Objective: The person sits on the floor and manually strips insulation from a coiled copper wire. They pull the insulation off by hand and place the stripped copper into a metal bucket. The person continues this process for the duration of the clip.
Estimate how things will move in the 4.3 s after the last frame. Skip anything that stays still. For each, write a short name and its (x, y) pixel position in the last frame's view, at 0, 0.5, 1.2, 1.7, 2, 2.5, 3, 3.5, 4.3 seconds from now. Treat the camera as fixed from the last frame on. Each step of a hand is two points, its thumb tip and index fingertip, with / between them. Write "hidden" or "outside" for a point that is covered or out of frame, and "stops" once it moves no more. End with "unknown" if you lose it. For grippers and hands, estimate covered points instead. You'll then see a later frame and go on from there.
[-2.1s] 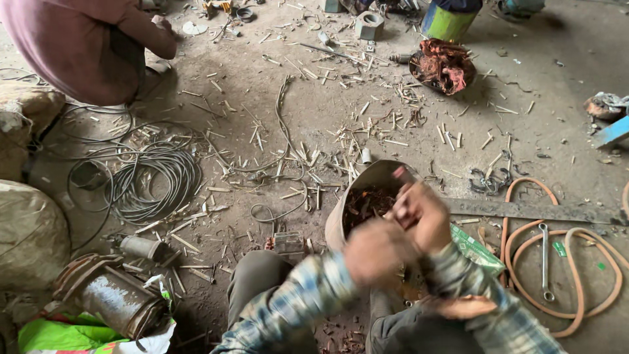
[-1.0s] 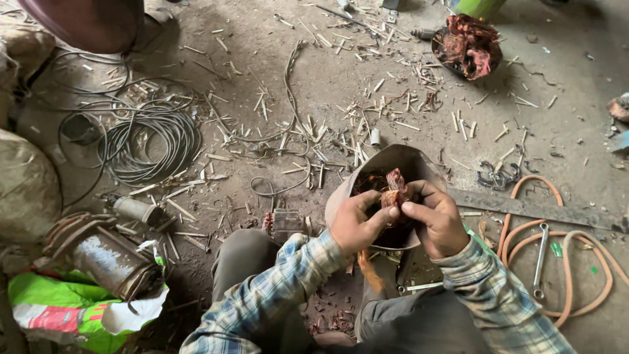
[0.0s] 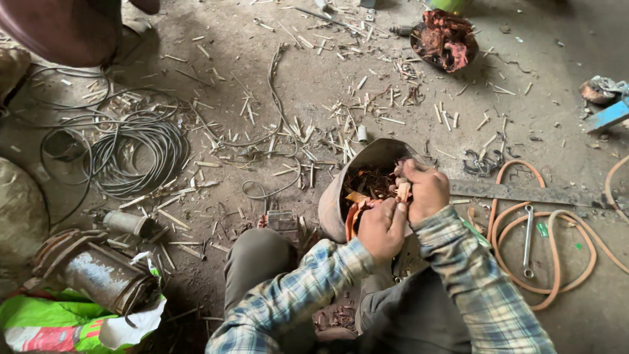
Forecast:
copper wire bundle with insulation: (401, 192) (396, 192) (393, 193) (408, 187) (407, 183) (418, 202) (396, 207) (371, 202) (372, 190)
left hand: (402, 205)/(399, 213) (397, 209)/(390, 214) (394, 209)/(393, 207) (410, 195)/(410, 198) (418, 219)/(414, 219) (371, 281)/(366, 265) (390, 244)/(383, 220) (371, 222)/(362, 214) (364, 206)/(365, 193)
right hand: (409, 160)/(401, 165) (398, 161)/(393, 167) (387, 155)/(390, 158) (414, 128)/(409, 148) (429, 120)/(421, 137) (440, 148)/(435, 153) (406, 153)/(397, 162) (374, 161)/(362, 165) (373, 170)/(369, 161)

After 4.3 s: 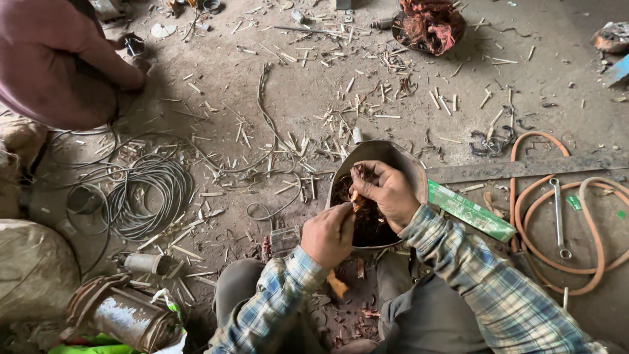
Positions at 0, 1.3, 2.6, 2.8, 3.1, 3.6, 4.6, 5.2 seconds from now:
copper wire bundle with insulation: (356, 199) (353, 187) (351, 200) (351, 201) (352, 204) (344, 201) (403, 216) (384, 221)
left hand: (350, 216)/(349, 203) (343, 206)/(342, 190) (351, 204)/(340, 203) (349, 204)/(342, 208) (353, 211)/(345, 220) (345, 210)/(346, 212) (350, 238)/(355, 225) (373, 269)/(372, 263)
right hand: (354, 177)/(350, 169) (366, 187)/(356, 174) (361, 196)/(354, 186) (359, 190)/(354, 181) (362, 177)/(358, 174) (355, 168)/(351, 165) (409, 165)/(400, 182) (391, 201)/(384, 200)

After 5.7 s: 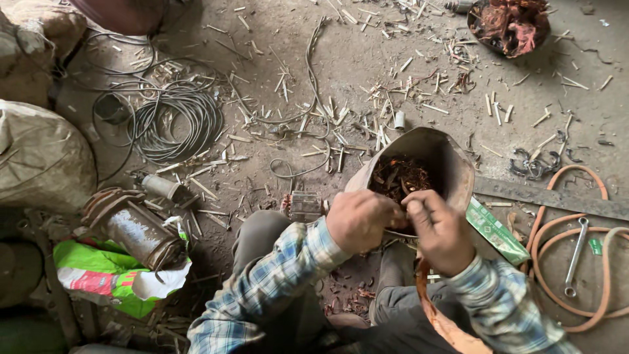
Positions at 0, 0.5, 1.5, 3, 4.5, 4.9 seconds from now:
copper wire bundle with insulation: (417, 241) (419, 225) (437, 207) (441, 228) (474, 312) (464, 300)
left hand: (393, 208)/(395, 205) (406, 220)/(413, 221) (412, 205)/(411, 198) (390, 254)/(387, 248) (348, 252)/(350, 246) (330, 256)/(320, 254)
right hand: (411, 204)/(407, 202) (448, 201)/(445, 192) (477, 185)/(474, 177) (441, 195)/(431, 199) (472, 320)/(470, 294) (450, 306)/(453, 279)

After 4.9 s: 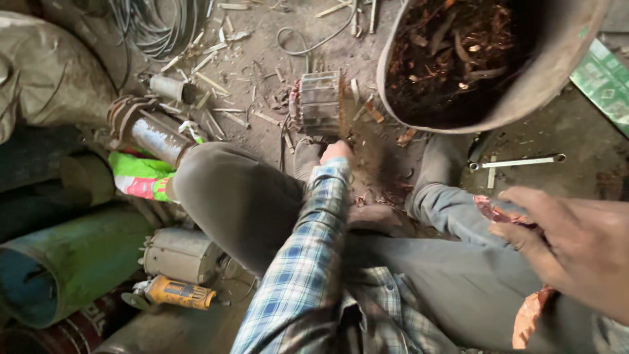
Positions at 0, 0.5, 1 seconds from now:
copper wire bundle with insulation: (516, 222) (499, 216) (504, 213)
left hand: (358, 150)/(347, 148) (357, 142)/(341, 146) (366, 144)/(368, 139)
right hand: (492, 228)/(507, 193) (481, 232)/(492, 198) (483, 220)/(488, 189)

